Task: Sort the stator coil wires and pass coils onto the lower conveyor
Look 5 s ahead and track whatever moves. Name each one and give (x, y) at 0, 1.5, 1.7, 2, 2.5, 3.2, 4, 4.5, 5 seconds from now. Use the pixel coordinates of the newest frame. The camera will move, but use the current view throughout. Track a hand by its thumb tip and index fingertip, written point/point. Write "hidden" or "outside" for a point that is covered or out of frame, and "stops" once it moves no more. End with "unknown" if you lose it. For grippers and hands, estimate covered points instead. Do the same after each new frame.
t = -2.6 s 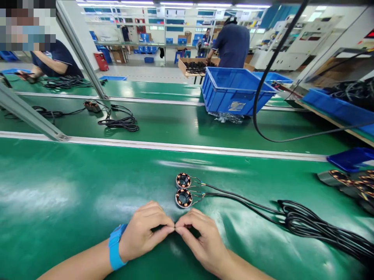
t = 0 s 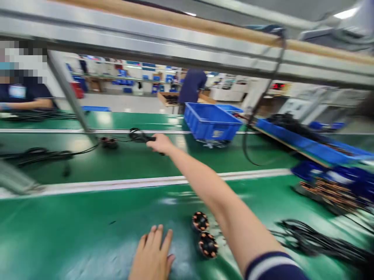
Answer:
pair of stator coils with black power cords: (139, 136) (270, 183) (320, 201) (340, 196) (304, 218) (297, 209) (292, 207) stops
left hand: (165, 254)/(170, 231) (168, 174)/(172, 162) (175, 172)/(179, 164) (200, 196)/(195, 183) (206, 220)/(197, 199) (197, 219)/(213, 224) (200, 200)/(212, 205) (201, 203)/(213, 203) (202, 202)/(208, 200)

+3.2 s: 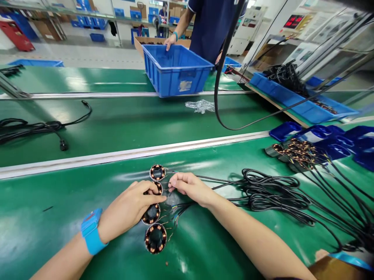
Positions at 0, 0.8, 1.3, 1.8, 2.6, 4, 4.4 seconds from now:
left hand: (147, 197)/(166, 200) (155, 177)/(169, 181) (157, 179)/(170, 178) (157, 179)/(165, 176) (161, 182)/(160, 177) (150, 209)/(152, 188) (145, 247)/(140, 218)
right hand: (169, 181)/(170, 187) (170, 169)/(172, 173) (170, 171)/(171, 172) (174, 170)/(170, 170) (181, 192)/(178, 189) (186, 183)/(180, 180) (130, 145)/(123, 134)

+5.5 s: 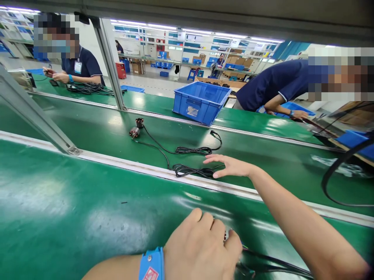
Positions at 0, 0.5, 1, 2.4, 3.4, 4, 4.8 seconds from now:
pair of stator coils with black power cords: (187, 170) (191, 166) (202, 159) outside outside outside outside
left hand: (229, 252)/(226, 235) (182, 195)/(182, 185) (149, 135)/(147, 129) (217, 200)/(223, 200) (225, 220)/(234, 221) (230, 198)/(234, 198) (231, 201)/(241, 202)
right hand: (211, 173)/(204, 161) (201, 166)/(200, 161) (220, 171)/(216, 167) unknown

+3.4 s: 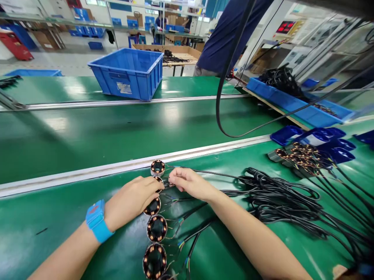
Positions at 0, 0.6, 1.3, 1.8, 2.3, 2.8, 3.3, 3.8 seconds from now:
small black strip: hidden (140, 121) (147, 120) (150, 120) hidden hidden hidden hidden
left hand: (158, 194)/(166, 190) (161, 172)/(166, 170) (158, 175)/(168, 171) unknown
right hand: (168, 179)/(171, 183) (174, 160)/(173, 167) (160, 138)/(159, 138) (150, 121)/(152, 121) (157, 137)/(154, 136) (160, 156)/(160, 158) (160, 157)/(159, 159) (158, 157)/(157, 160)

